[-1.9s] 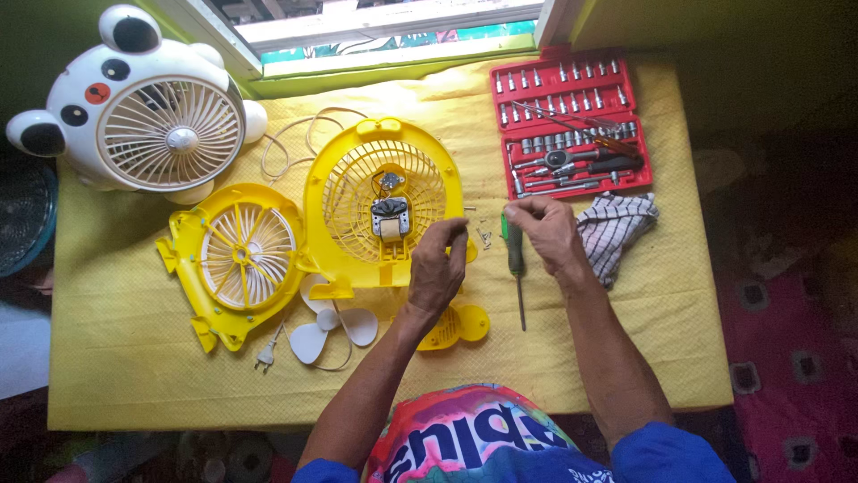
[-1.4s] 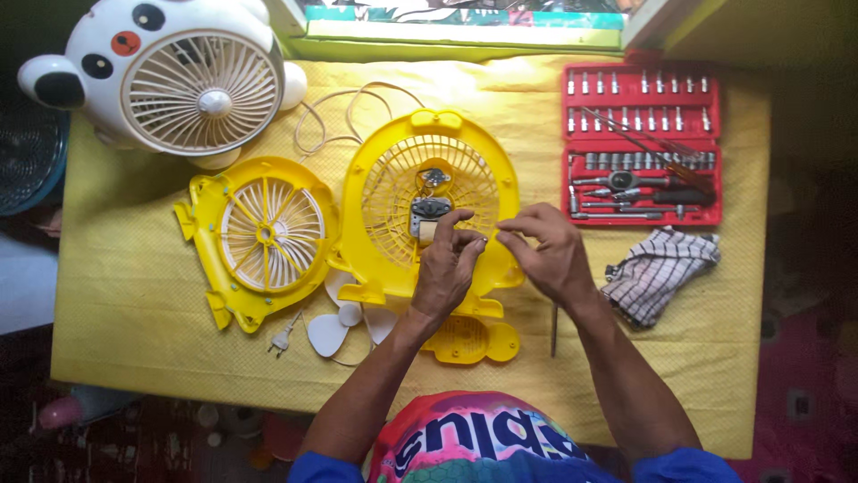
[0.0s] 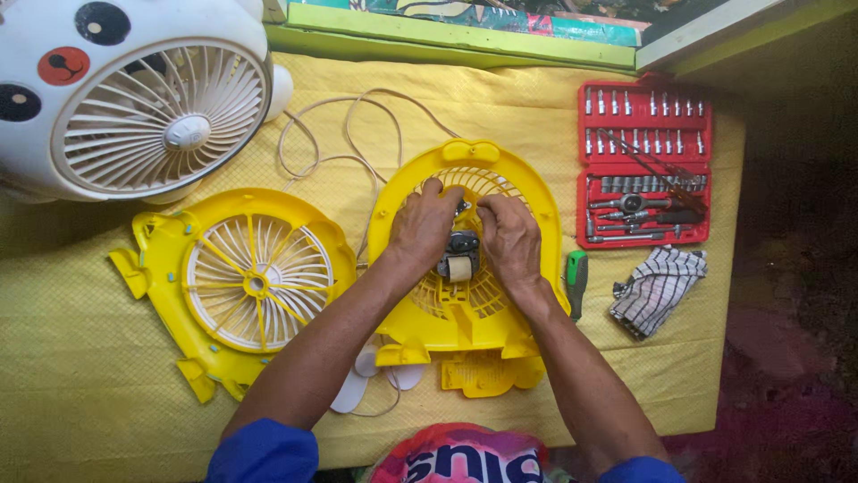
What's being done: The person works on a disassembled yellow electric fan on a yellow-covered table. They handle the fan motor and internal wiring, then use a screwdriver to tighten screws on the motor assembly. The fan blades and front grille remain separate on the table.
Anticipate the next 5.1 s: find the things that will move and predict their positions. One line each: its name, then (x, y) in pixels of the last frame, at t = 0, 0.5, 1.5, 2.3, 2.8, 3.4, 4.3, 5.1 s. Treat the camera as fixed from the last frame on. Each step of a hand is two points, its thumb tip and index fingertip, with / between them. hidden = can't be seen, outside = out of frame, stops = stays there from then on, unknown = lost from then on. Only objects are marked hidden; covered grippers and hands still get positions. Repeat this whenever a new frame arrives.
left hand: (445, 218)/(457, 196) (446, 220)/(453, 202) (448, 218)/(454, 202) (448, 220)/(455, 202) (449, 214)/(454, 202) (457, 217)/(460, 201) (459, 241)/(471, 216) (524, 228)/(520, 218)
right hand: (485, 208)/(485, 202) (479, 204)/(479, 199) (476, 204)/(475, 199) (478, 206)/(474, 202) (480, 205)/(474, 196) (546, 230)/(544, 215) (596, 277)/(607, 266) (653, 168)/(654, 161)

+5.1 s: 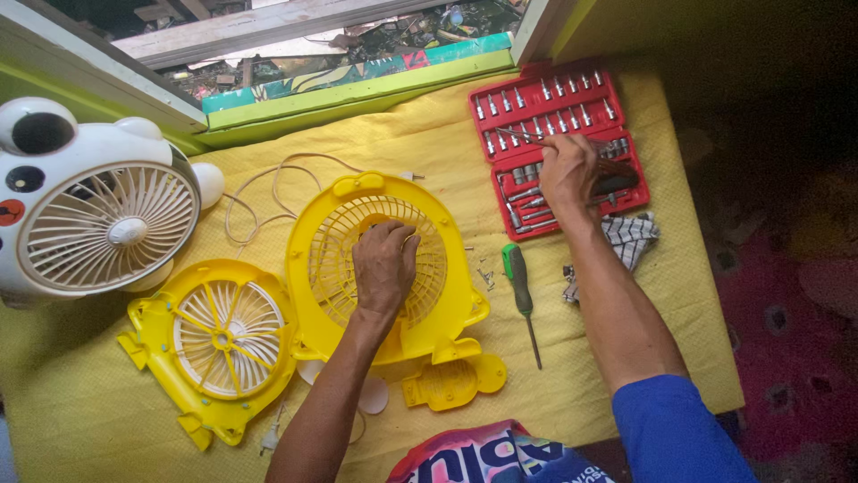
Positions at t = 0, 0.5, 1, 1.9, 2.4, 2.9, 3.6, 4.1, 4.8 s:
clear-handled thin screwdriver: (542, 140) (539, 137) (560, 135) (555, 136) (567, 122) (583, 103) (393, 214) (375, 211) (375, 208)
left hand: (416, 240)/(411, 231) (476, 199)/(471, 194) (524, 148)/(531, 131) (526, 144)/(530, 135) (529, 144)/(527, 136) (502, 140)/(495, 133) (351, 230)/(353, 216) (366, 234)/(373, 208) (375, 248)/(371, 203)
right hand: (547, 148)/(547, 141) (542, 133)/(542, 127) (550, 127)/(546, 125) (554, 133)/(550, 129) (551, 144)/(548, 136) (598, 107)/(652, 67) (400, 202)/(408, 156) (380, 204)/(380, 166) (380, 199)/(380, 161)

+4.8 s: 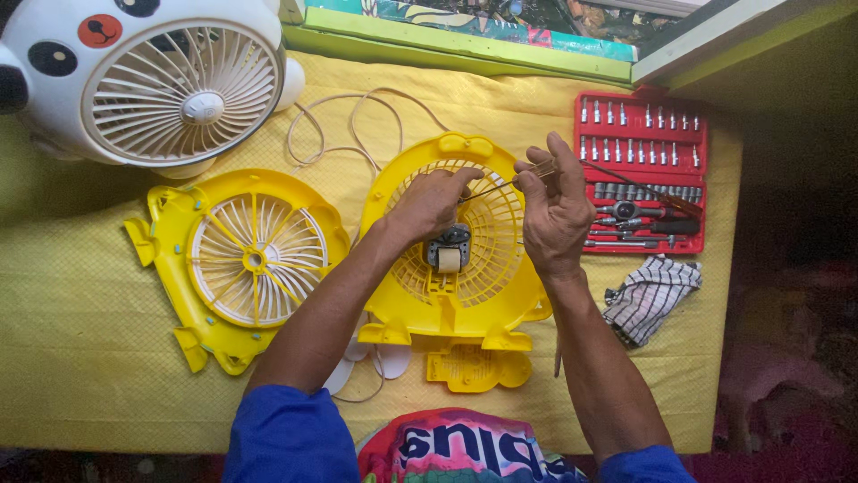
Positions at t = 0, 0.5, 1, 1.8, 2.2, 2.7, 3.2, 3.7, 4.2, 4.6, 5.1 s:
clear-handled thin screwdriver: (513, 181) (514, 180) (513, 181) (511, 181) (510, 182) (501, 182) (491, 184) (489, 185) (484, 182) stops
left hand: (463, 220)/(479, 174) (464, 212)/(479, 175) (459, 203)/(477, 175) (457, 201)/(478, 175) (457, 200)/(476, 174) (454, 192)/(472, 168) (441, 199)/(453, 183) stops
right hand: (525, 175)/(552, 137) (522, 177)/(549, 139) (522, 177)/(550, 138) (519, 178)/(543, 142) (518, 179)/(542, 143) (513, 180)/(527, 140) (494, 186)/(498, 153) (496, 184)/(500, 147) (493, 178)/(487, 144) (492, 176)/(488, 140) (478, 179)/(478, 144)

